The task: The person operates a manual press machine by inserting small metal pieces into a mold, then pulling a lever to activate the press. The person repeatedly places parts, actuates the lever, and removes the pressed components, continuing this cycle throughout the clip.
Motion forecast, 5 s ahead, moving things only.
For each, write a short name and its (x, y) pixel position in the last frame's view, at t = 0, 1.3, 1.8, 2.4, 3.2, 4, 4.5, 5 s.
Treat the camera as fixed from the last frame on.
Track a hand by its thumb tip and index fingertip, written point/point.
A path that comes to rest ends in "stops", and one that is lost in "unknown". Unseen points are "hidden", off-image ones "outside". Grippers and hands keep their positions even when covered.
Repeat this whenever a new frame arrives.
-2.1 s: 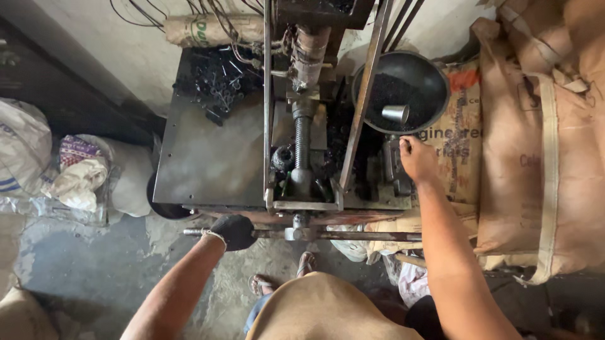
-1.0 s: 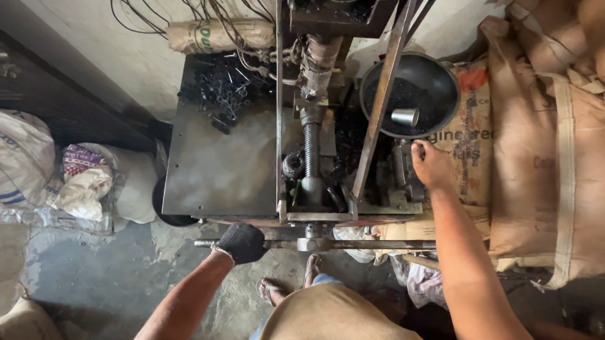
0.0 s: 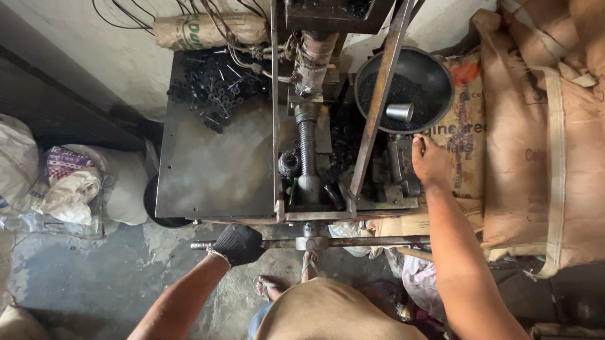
steel crossbar handle of the clamp screw: (310, 243) (315, 244) (323, 231) (327, 233) (327, 251) (340, 238) (338, 245) (301, 242)
red-tipped control lever: (421, 144) (424, 140) (436, 160) (436, 160) (436, 160) hidden hidden hidden
black-handled control lever: hidden hidden (430, 203) (428, 205) (438, 182) stops
left hand: (265, 247)/(254, 247) (267, 242)/(256, 246) (267, 248)/(259, 245) (249, 248)/(239, 242) (235, 246)/(229, 240) (238, 243)/(230, 240) (251, 246)/(248, 247) (244, 234)/(252, 228)
right hand: (417, 138)/(417, 134) (436, 135)/(432, 126) (431, 186)/(434, 172) (436, 189)/(438, 177) (331, 90)/(333, 82) (483, 182)/(496, 180) (531, 216)/(508, 222) (260, 247)/(261, 240)

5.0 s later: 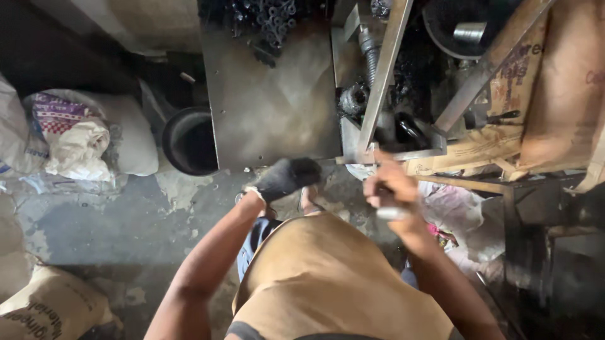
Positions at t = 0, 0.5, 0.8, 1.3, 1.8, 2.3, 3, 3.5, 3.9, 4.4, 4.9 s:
metal mold upper block: hidden hidden hidden hidden (347, 31) (326, 38) (281, 112) (299, 106) (299, 108) (254, 132) (251, 127)
metal mold cavity plate: hidden hidden hidden hidden hidden (328, 54) (275, 123) (308, 123) (307, 123) (290, 120) (290, 120)
black molded ring cluster: hidden hidden hidden hidden hidden hidden hidden hidden hidden (289, 117) (292, 99)
left hand: (313, 181)/(316, 174) (285, 156)/(287, 152) (285, 158)/(289, 155) (322, 114)/(318, 103) (357, 21)/(334, 6) (325, 59)/(300, 31) (293, 136)/(268, 93) (312, 129)/(310, 76) (306, 131)/(312, 82) (270, 153)/(242, 102) (268, 155)/(226, 103)
right hand: (370, 196)/(371, 189) (358, 177)/(362, 172) (522, 149)/(505, 155) (504, 89)/(502, 85) (386, 32)/(380, 39) (409, 81)/(409, 73) (388, 117)/(391, 116) (391, 113)/(393, 113) (392, 107)/(393, 109) (315, 121)/(318, 113) (306, 91)/(308, 96)

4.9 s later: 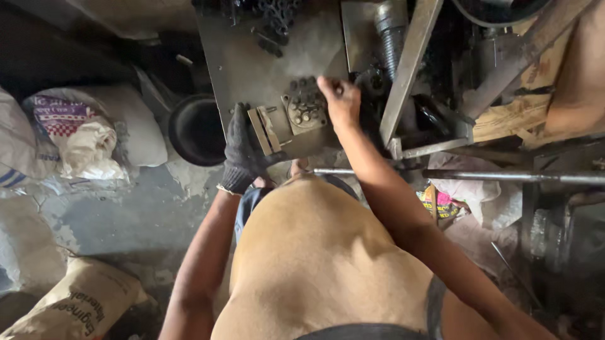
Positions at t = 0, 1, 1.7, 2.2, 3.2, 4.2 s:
metal mold upper block: (266, 129) (275, 130) (284, 119) (319, 55) hidden hidden
metal mold cavity plate: (304, 112) (307, 113) (295, 123) (328, 61) hidden hidden
left hand: (285, 156)/(237, 107) (289, 154)/(253, 109) (294, 154)/(276, 106) (330, 72)/(307, 55) (363, 10)/(361, 1) (301, 112)/(299, 96)
right hand: (319, 80)/(322, 84) (339, 122)/(305, 89) (293, 143)/(300, 94) (425, 107)/(438, 92) (422, 106)/(427, 102) (529, 181)/(535, 170)

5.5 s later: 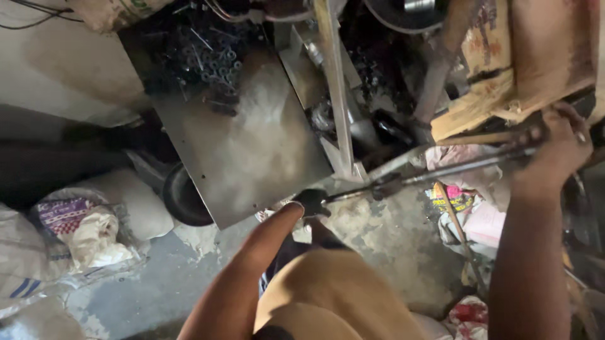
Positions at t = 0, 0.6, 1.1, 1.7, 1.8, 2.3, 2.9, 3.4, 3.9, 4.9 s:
steel crossbar handle of the clamp screw: (387, 186) (380, 180) (385, 172) (363, 170) (360, 167) (360, 169) (368, 172) (370, 171) stops
red-tipped control lever: (466, 31) (466, 31) (466, 31) (466, 31) (463, 33) (424, 11) (441, 13) (445, 14) (451, 14) (456, 10)
left hand: (330, 215)/(329, 197) (302, 221)/(286, 225) (315, 217)/(302, 220) (325, 202)/(322, 201) (325, 200)/(321, 200) (331, 197)/(321, 203) (341, 199)/(329, 204) (341, 198)/(331, 203) stops
right hand: (551, 113)/(559, 104) (497, 107)/(489, 110) (507, 94)/(491, 97) (514, 53)/(523, 41) (484, 44)/(491, 28) (443, 18)/(443, 3) (457, 12)/(454, 5) (458, 12)/(455, 4) (462, 12)/(460, 2) (466, 9)/outside

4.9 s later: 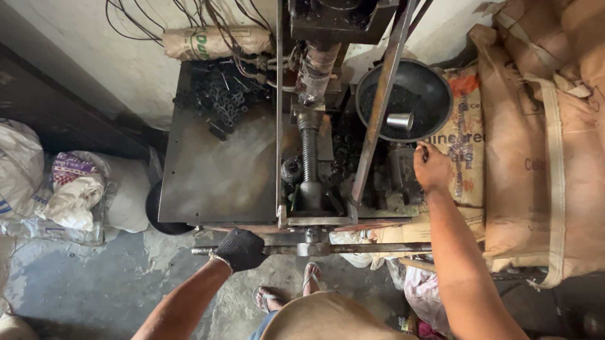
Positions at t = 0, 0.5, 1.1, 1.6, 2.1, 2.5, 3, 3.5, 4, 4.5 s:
steel crossbar handle of the clamp screw: (313, 248) (314, 246) (315, 255) (319, 239) (326, 237) (326, 238) (325, 254) (330, 256) (331, 247) (330, 246)
red-tipped control lever: (423, 151) (426, 156) (426, 154) (430, 158) (434, 167) stops
black-handled control lever: (433, 196) (433, 196) (433, 196) (433, 196) (430, 211) (430, 201) (437, 192) stops
left hand: (268, 252)/(256, 253) (268, 255)/(256, 256) (268, 258)/(256, 258) (272, 249)/(261, 250) (268, 253)/(263, 249) (240, 255)/(229, 247) (236, 250)/(229, 248) (236, 252)/(232, 248) (237, 247)/(231, 245) (236, 245)/(228, 243)
right hand: (419, 148)/(421, 142) (422, 151)/(424, 145) (437, 151)/(434, 142) (424, 160)/(432, 159) (436, 194)/(436, 182) (438, 193)/(439, 182) (348, 109)/(347, 105) (362, 111)/(363, 110) unknown

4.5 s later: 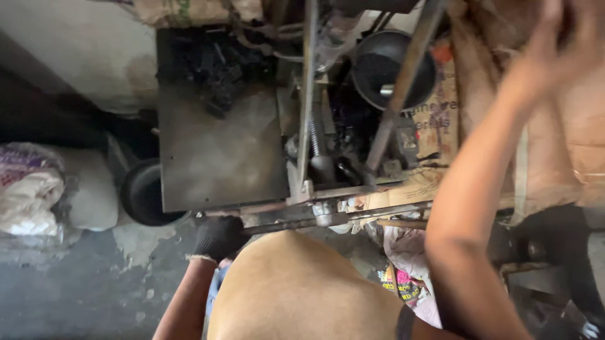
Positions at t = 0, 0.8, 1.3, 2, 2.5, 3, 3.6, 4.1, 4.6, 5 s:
steel crossbar handle of the clamp screw: (331, 219) (353, 228) (317, 224) (344, 227) (336, 228) stops
metal mold upper block: hidden hidden hidden hidden hidden hidden (282, 94) (230, 165) (232, 157) (248, 157)
metal mold cavity plate: hidden hidden hidden hidden hidden hidden (284, 102) (228, 178) (232, 170) (256, 165)
left hand: (250, 234)/(239, 233) (271, 242)/(265, 243) (257, 210)/(260, 203) (235, 212)/(237, 205) (252, 187)/(254, 180) (301, 84)/(279, 70) (280, 110)/(261, 92) (235, 187)/(212, 158) (241, 166)/(229, 147) (260, 175)/(257, 132)

